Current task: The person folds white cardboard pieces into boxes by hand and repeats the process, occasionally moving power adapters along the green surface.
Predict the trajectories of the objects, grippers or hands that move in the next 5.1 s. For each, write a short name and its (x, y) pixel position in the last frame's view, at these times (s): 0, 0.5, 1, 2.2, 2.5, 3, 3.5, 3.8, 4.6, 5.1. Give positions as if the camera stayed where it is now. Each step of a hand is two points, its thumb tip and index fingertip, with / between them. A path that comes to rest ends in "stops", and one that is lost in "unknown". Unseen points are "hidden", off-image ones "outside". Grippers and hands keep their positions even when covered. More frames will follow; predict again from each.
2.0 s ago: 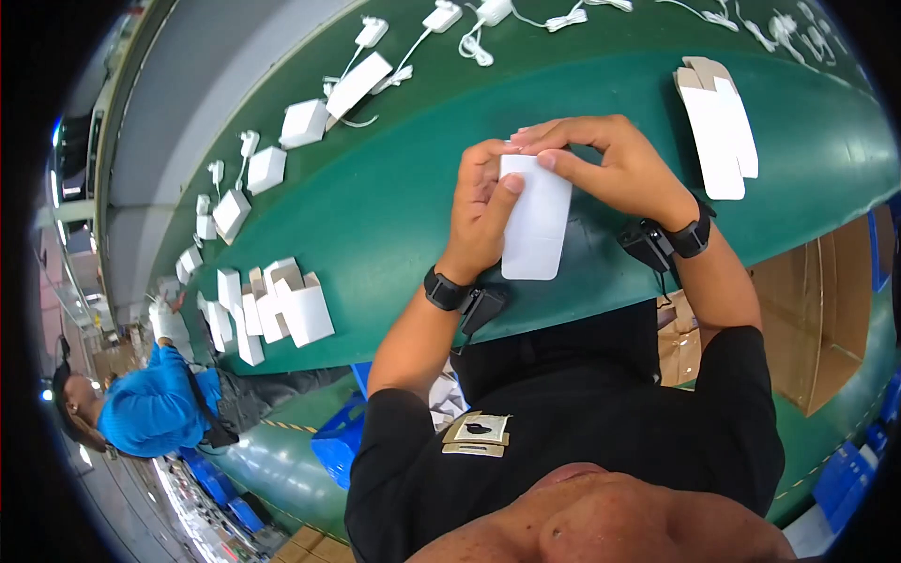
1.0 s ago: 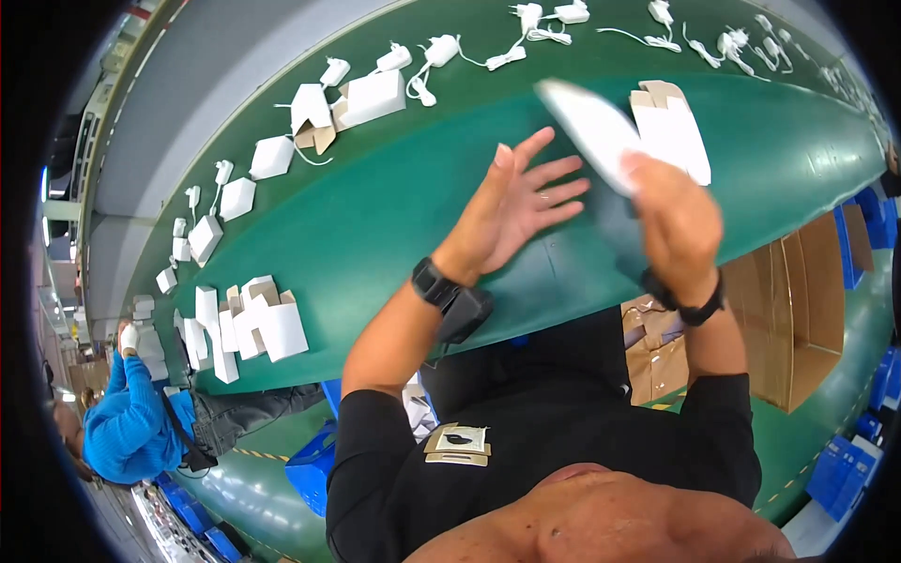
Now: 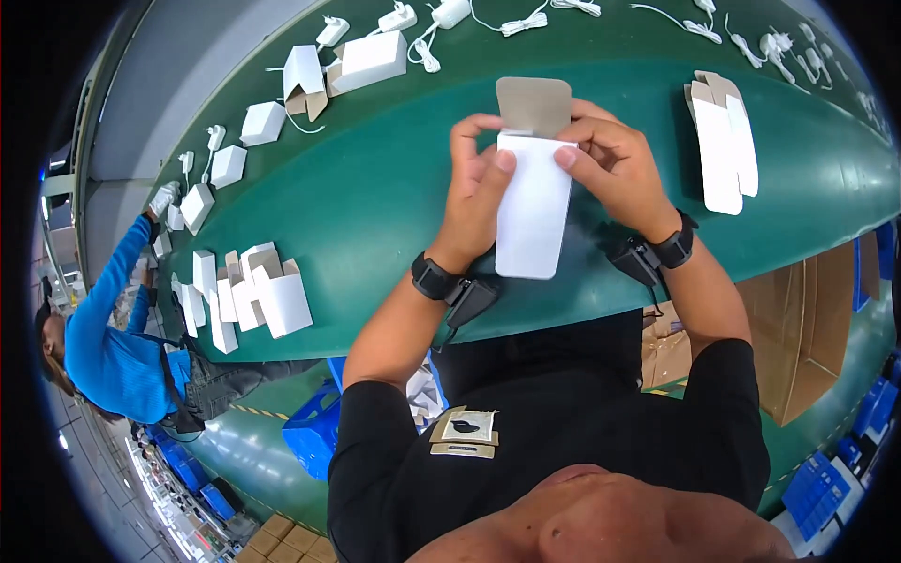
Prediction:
white cardboard box: (534, 197) (550, 202) (540, 187) (359, 67) stops
white cardboard box: (721, 145) (721, 145) (721, 145) (527, 148) (509, 184) (530, 147) (520, 203) (528, 193) (565, 194) (564, 201)
left hand: (519, 159)/(493, 110) (556, 187)/(503, 118) (519, 155)/(505, 126) (461, 113)/(562, 97) (451, 165)/(533, 124) (527, 147)/(485, 88) (510, 156)/(478, 114) (536, 174)/(480, 110) (559, 175)/(529, 114) (537, 154)/(527, 116)
right hand: (561, 158)/(546, 128) (572, 147)/(561, 141) (573, 168)/(557, 128) (582, 229)/(558, 209) (547, 147)/(548, 127) (561, 108)/(553, 77) (548, 148)/(531, 127) (558, 138)/(539, 127) (571, 132)/(555, 123) (581, 155)/(560, 116)

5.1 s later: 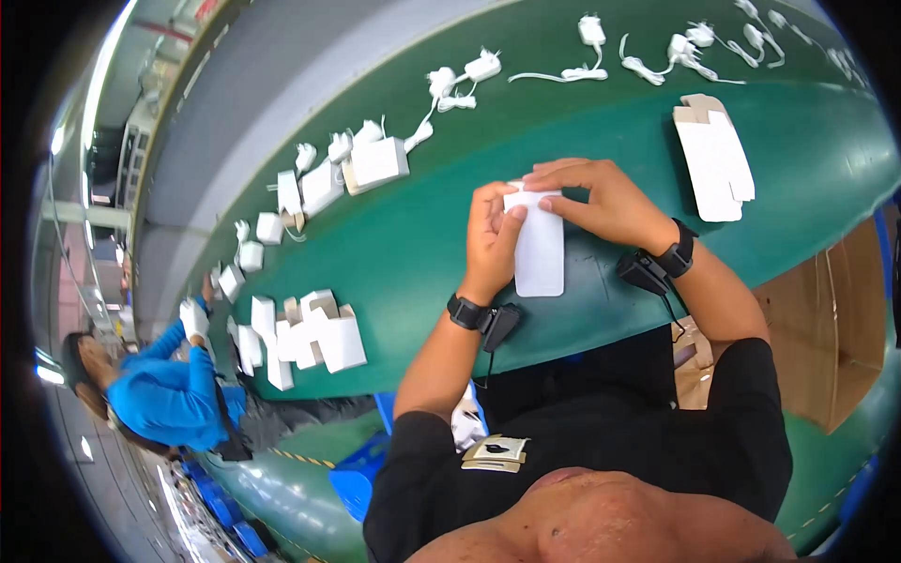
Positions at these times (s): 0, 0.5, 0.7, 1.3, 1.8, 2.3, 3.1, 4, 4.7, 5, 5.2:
white cardboard box: (536, 239) (455, 139) (473, 120) (341, 204) stops
white cardboard box: (712, 158) (712, 158) (715, 154) (578, 190) (518, 224) (536, 240) (500, 284) (509, 277) (448, 214) (438, 138) (450, 125)
white cardboard box: hidden hidden hidden (682, 169) (682, 169) (682, 169) (682, 169) (682, 169) (682, 169) (682, 169) (699, 151)
left hand: (524, 210)/(515, 184) (407, 142)/(407, 138) (431, 143)/(424, 135) (509, 197)/(570, 181) (493, 243)/(519, 188) (519, 234)/(503, 173) (459, 257)/(458, 216) (494, 265)/(476, 219) (412, 193)/(411, 181) (402, 152)/(403, 149) (424, 153)/(411, 145)
right hand: (552, 207)/(535, 181) (724, 229)/(723, 179) (735, 223)/(728, 182) (625, 251)/(605, 236) (530, 189)/(541, 175) (546, 200)/(546, 184) (477, 238)/(472, 232) (500, 230)/(493, 226) (644, 194)/(638, 138) (692, 240)/(688, 206) (717, 210)/(714, 192)

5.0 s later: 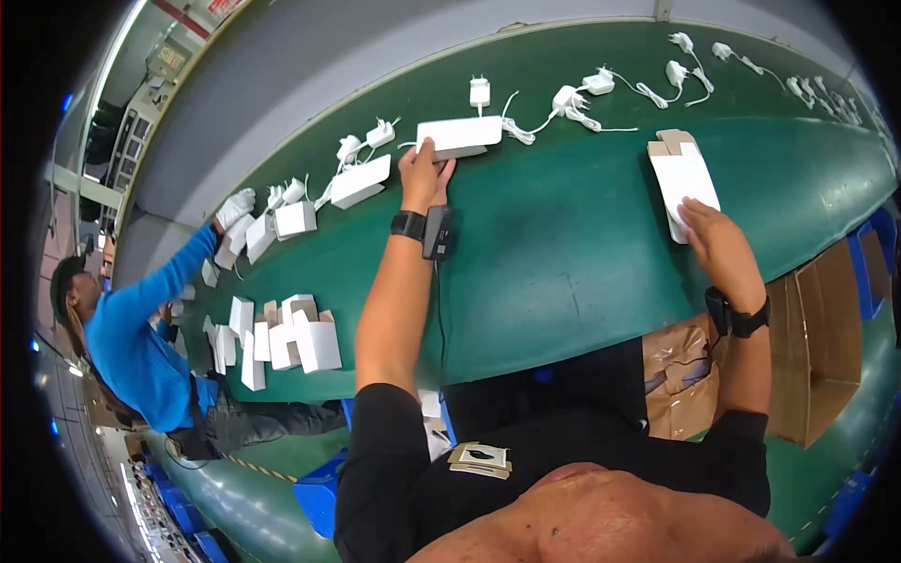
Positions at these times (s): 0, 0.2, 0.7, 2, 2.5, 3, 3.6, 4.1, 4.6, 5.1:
white cardboard box: (459, 137) (478, 123) (497, 125) (471, 147) (445, 136) stops
white cardboard box: (683, 183) (695, 163) (681, 170) (516, 225) (529, 197) (537, 214) (534, 231) (530, 231) (544, 234) (546, 236)
left hand: (427, 143)/(425, 142) (449, 145)/(434, 140) (466, 159)/(455, 141) (455, 155)/(428, 140) (512, 172)/(533, 149) (539, 214)/(543, 172) (514, 200)/(512, 176) (513, 208)/(499, 181) (534, 216)/(521, 183) (533, 212)/(527, 186)
right hand: (691, 235)/(688, 206) (711, 210)/(709, 196) (704, 186)/(700, 171) (556, 183)/(559, 182) (571, 149)/(573, 150) (566, 189)/(565, 174) (547, 198)/(532, 175) (547, 189)/(532, 178) (552, 191)/(538, 186) (560, 198)/(545, 190)

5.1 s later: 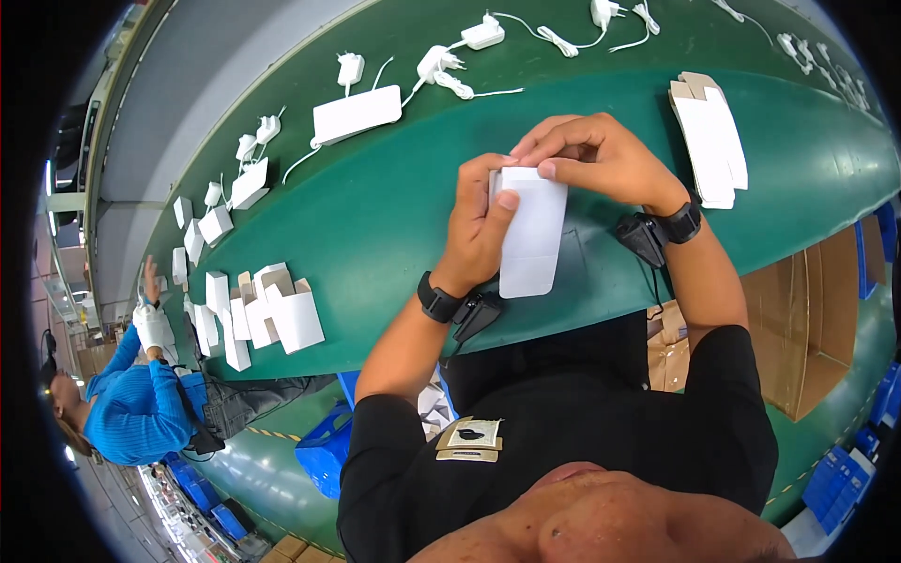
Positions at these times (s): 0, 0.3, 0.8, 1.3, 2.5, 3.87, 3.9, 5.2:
white cardboard box: (529, 229) (529, 221) (528, 227) (477, 162) (343, 126) stops
white cardboard box: (707, 141) (707, 141) (707, 141) (707, 141) (536, 199) (556, 208) (555, 209) (461, 71)
white cardboard box: hidden hidden hidden hidden (724, 141) (724, 141) (724, 141) (628, 123)
left hand: (511, 195)/(503, 156) (479, 166)/(495, 142) (478, 168)/(491, 153) (432, 113)/(437, 107) (508, 215)/(559, 162) (551, 190)/(511, 124) (549, 190)/(512, 127) (550, 137)/(576, 119)
right hand: (549, 176)/(528, 165) (556, 184)/(527, 149) (546, 187)/(519, 151) (672, 151)/(665, 107) (583, 157)/(590, 140) (577, 148)/(562, 139) (577, 151)/(561, 141) (692, 212)/(685, 183)

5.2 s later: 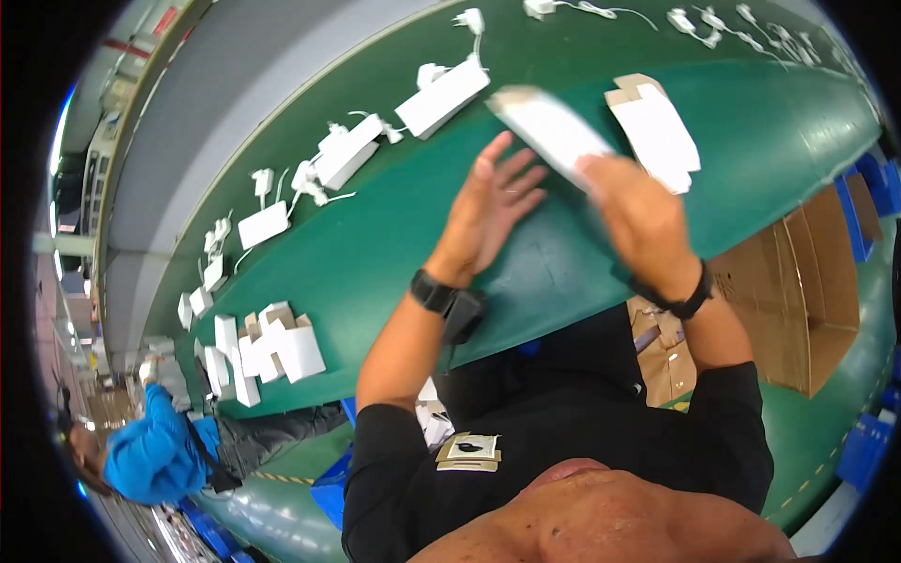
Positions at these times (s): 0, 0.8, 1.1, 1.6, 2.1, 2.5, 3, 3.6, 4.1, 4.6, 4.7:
white cardboard box: (555, 135) (490, 221) (498, 228) (510, 236) (512, 241) (471, 198) (459, 82) stops
white cardboard box: (653, 132) (653, 132) (653, 132) (653, 132) (653, 132) (653, 132) (658, 134) (466, 198) (474, 213) (494, 225) (494, 226)
left hand: (479, 155)/(510, 140) (456, 218)/(427, 176) (461, 205)/(440, 170) (495, 213)/(453, 167) (500, 211)/(480, 176) (457, 164)/(441, 151) (476, 128)/(473, 126) (429, 191)/(489, 158) (455, 194)/(425, 159) (468, 197)/(446, 166) (465, 194)/(438, 165)
right hand: (609, 191)/(595, 168) (484, 201)/(479, 181) (483, 188)/(471, 173) (492, 183)/(486, 180) (503, 178)/(498, 178) (586, 173)/(564, 122) (680, 188)/(669, 153) (515, 240)/(503, 212) (486, 178)/(470, 146) (499, 178)/(481, 163) (500, 178)/(484, 164)

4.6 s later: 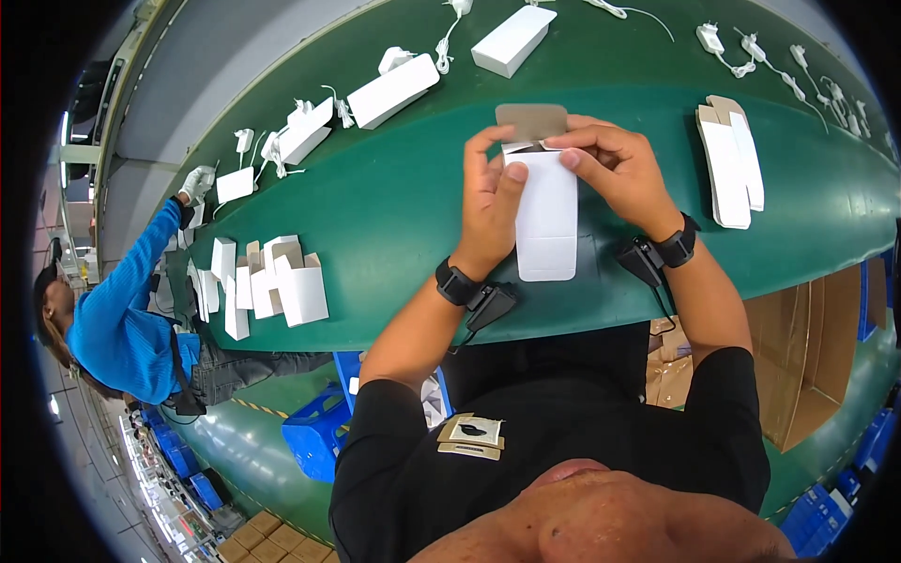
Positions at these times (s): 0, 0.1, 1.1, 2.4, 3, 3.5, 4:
white cardboard box: (543, 208) (545, 210) (587, 206) (600, 11) stops
white cardboard box: (729, 162) (729, 162) (729, 162) (745, 131) (681, 135) (645, 188) (644, 197)
left hand: (528, 173)/(505, 128) (526, 170)/(497, 126) (596, 187)/(568, 129) (534, 43)/(536, 43) (643, 112)/(676, 115) (642, 175)/(637, 129) (626, 164)/(604, 116)
right hand: (568, 161)/(549, 137) (571, 161)/(554, 139) (613, 162)/(598, 151) (735, 182)/(742, 154) (703, 207)/(699, 201) (670, 167)/(661, 142) (662, 162)/(644, 125)

